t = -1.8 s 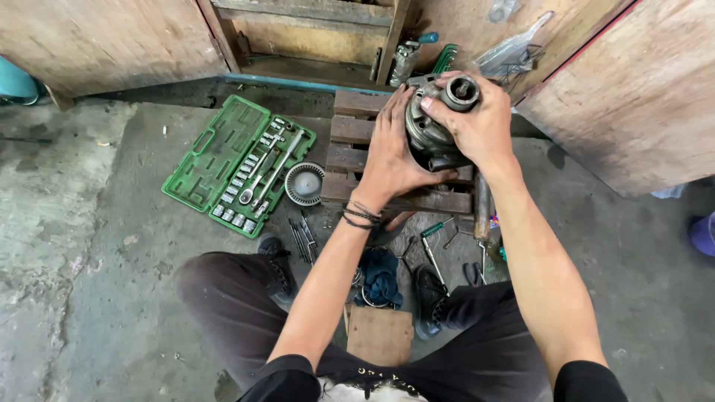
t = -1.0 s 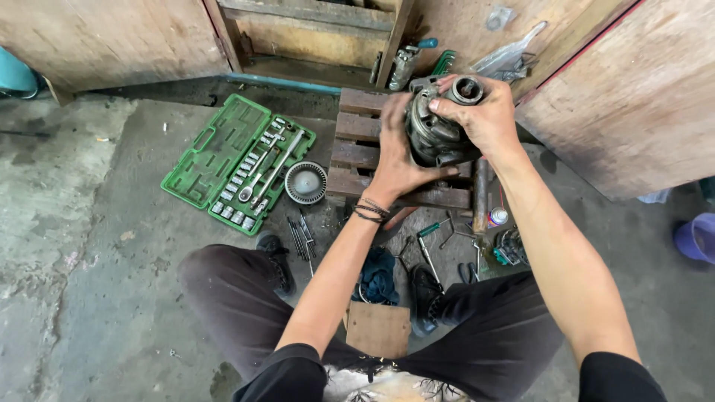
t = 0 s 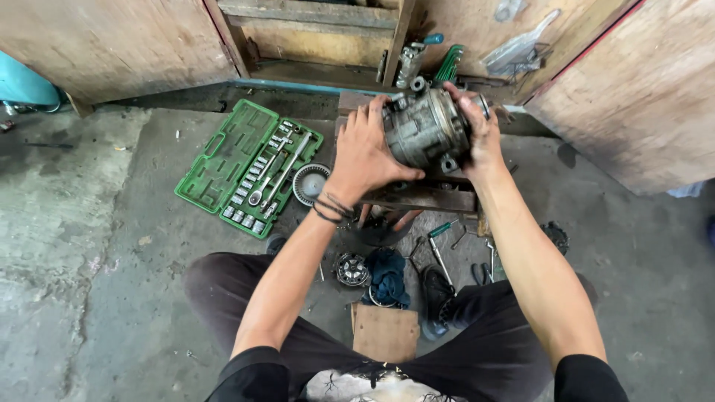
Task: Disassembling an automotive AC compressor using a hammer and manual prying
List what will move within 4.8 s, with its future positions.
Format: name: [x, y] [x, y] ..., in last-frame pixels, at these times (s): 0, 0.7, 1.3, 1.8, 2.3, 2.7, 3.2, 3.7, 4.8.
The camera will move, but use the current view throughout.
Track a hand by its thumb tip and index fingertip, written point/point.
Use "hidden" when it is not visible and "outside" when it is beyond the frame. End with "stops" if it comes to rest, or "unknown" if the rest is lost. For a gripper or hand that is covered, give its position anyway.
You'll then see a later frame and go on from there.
gray metal AC compressor: [426, 128] [417, 128] [420, 122] [416, 126] [416, 129] [416, 137] [415, 141] stops
claw hammer with red-marked handle: [483, 221] [483, 221] [483, 221] [483, 221] [483, 221] [492, 149] [554, 129] [545, 158] [541, 159]
left hand: [419, 175]/[387, 98] [397, 150]/[405, 90] [394, 170]/[384, 87] [392, 156]/[386, 96] [394, 158]/[386, 98] [394, 166]/[388, 105] [384, 163]/[387, 109] [381, 176]/[390, 120] [381, 176]/[391, 120]
right hand: [462, 96]/[456, 99] [468, 126]/[469, 122] [473, 111]/[470, 123] [471, 114]/[469, 135] [470, 124]/[476, 139] [474, 186]/[497, 177] [558, 176]/[576, 156] [561, 205]/[569, 174] [556, 205]/[563, 177]

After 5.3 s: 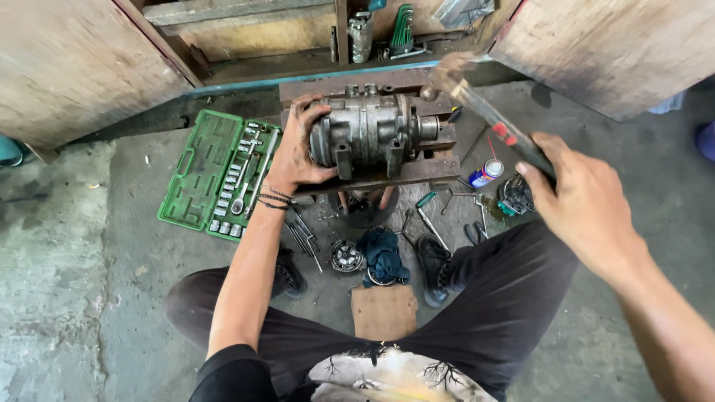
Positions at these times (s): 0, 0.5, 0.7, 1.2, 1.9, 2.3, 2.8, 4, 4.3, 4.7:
gray metal AC compressor: [365, 130] [366, 107] [361, 106] [365, 128] stops
claw hammer with red-marked handle: [498, 126] [486, 165] [485, 157] [478, 152] [468, 163] [465, 160] [461, 165] [459, 182] [471, 174] [457, 171]
left hand: [339, 166]/[330, 107] [350, 141]/[325, 75] [344, 130]/[320, 77] [347, 139]/[320, 95] [344, 139]/[318, 103] [343, 144]/[318, 107] [344, 144]/[321, 105] stops
right hand: [529, 173]/[537, 141] [501, 202]/[509, 177] [491, 195]/[503, 171] [483, 189]/[492, 163] [478, 198]/[486, 168] [478, 198]/[482, 170] [475, 205]/[480, 178] [468, 218]/[476, 194] [472, 208]/[484, 183] [469, 206]/[476, 178]

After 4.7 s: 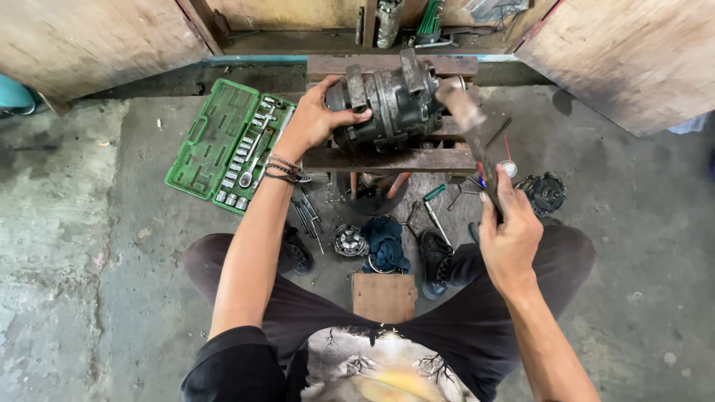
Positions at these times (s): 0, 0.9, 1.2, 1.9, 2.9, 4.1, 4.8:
claw hammer with red-marked handle: [480, 157] [491, 151] [488, 159] [481, 62] [474, 50] [479, 151] [484, 146]
left hand: [365, 123]/[347, 85] [363, 117]/[342, 81] [364, 115]/[336, 75] [361, 130]/[337, 74] [364, 116]/[333, 80] [359, 100]/[333, 95] [361, 101]/[338, 98]
right hand: [486, 195]/[498, 167] [498, 200]/[514, 162] [480, 202]/[488, 185] [451, 91]/[466, 96] [444, 83]/[459, 87] [488, 187]/[499, 164] [491, 187]/[505, 162]

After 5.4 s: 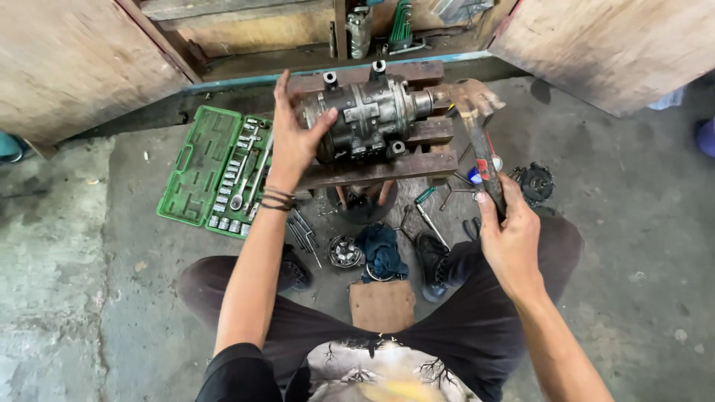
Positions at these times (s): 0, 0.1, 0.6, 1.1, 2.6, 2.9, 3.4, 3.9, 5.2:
gray metal AC compressor: [360, 115] [360, 115] [361, 107] [355, 98] stops
claw hammer with red-marked handle: [480, 156] [474, 156] [463, 165] [449, 158] [456, 131] [455, 118] [449, 115] [447, 114] [439, 45]
left hand: [338, 115]/[287, 72] [351, 140]/[304, 76] [346, 129]/[315, 79] [324, 99]/[312, 75] [336, 93]/[315, 72] [336, 94]/[315, 73] [337, 92]/[317, 72] [327, 101]/[312, 73] [328, 93]/[306, 65]
right hand: [482, 199]/[494, 175] [477, 201]/[485, 179] [467, 202]/[476, 180] [456, 196]/[466, 169] [456, 167]/[468, 139] [460, 160]/[470, 128] [461, 156]/[468, 126] [468, 151]/[477, 117] [419, 77]/[429, 76]

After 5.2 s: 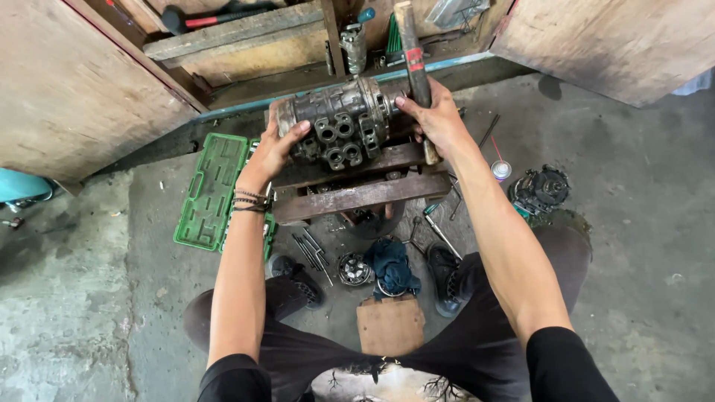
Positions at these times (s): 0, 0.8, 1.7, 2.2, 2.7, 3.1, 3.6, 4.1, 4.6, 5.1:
claw hammer with red-marked handle: [416, 65] [420, 53] [448, 136] [440, 176] [431, 186] [435, 192] [452, 191] [453, 184] [435, 207] [446, 200]
left hand: [310, 120]/[290, 94] [319, 124]/[292, 96] [317, 125]/[294, 112] [325, 124]/[304, 109] [321, 127]/[292, 113] [324, 127]/[296, 112] [329, 126]/[301, 108] [329, 128]/[304, 109] [326, 127]/[304, 112] [323, 125]/[295, 111]
right hand: [399, 96]/[410, 95] [402, 83]/[417, 86] [449, 168]/[461, 160] [449, 211]/[461, 188] [442, 221]/[453, 198] [446, 225]/[455, 200] [455, 228]/[469, 200] [457, 228]/[468, 202] [449, 228]/[458, 203] [458, 220]/[466, 195]

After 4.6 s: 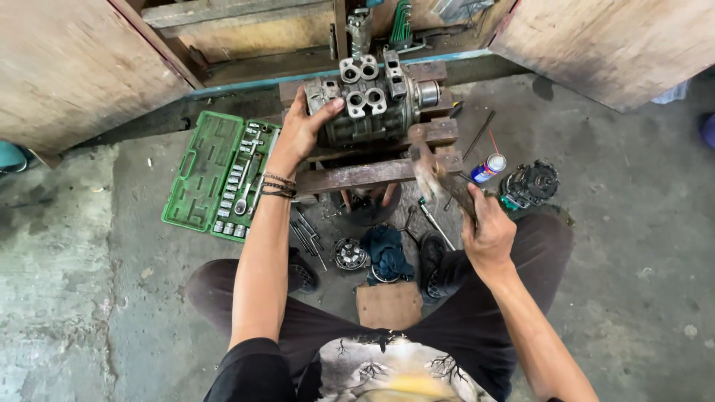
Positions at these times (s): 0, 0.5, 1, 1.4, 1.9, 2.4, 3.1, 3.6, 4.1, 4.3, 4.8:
claw hammer with red-marked handle: [450, 186] [461, 180] [455, 183] [504, 166] [478, 152] [452, 138] [436, 167] stops
left hand: [348, 101]/[320, 88] [343, 100]/[309, 87] [353, 100]/[320, 82] [347, 103]/[312, 88] [343, 103]/[307, 91] [344, 102]/[306, 89] [334, 110]/[323, 88] [335, 109]/[315, 93] [338, 114]/[317, 89] [337, 116]/[323, 86] [335, 121]/[323, 86]
right hand: [461, 208]/[471, 184] [470, 200]/[479, 177] [477, 197]/[477, 177] [502, 195]/[515, 173] [490, 178]/[499, 158] [455, 166]/[467, 139] [412, 146]/[397, 46] [406, 149]/[394, 68] [409, 147]/[396, 71] [408, 144]/[396, 70] [423, 139]/[413, 108]

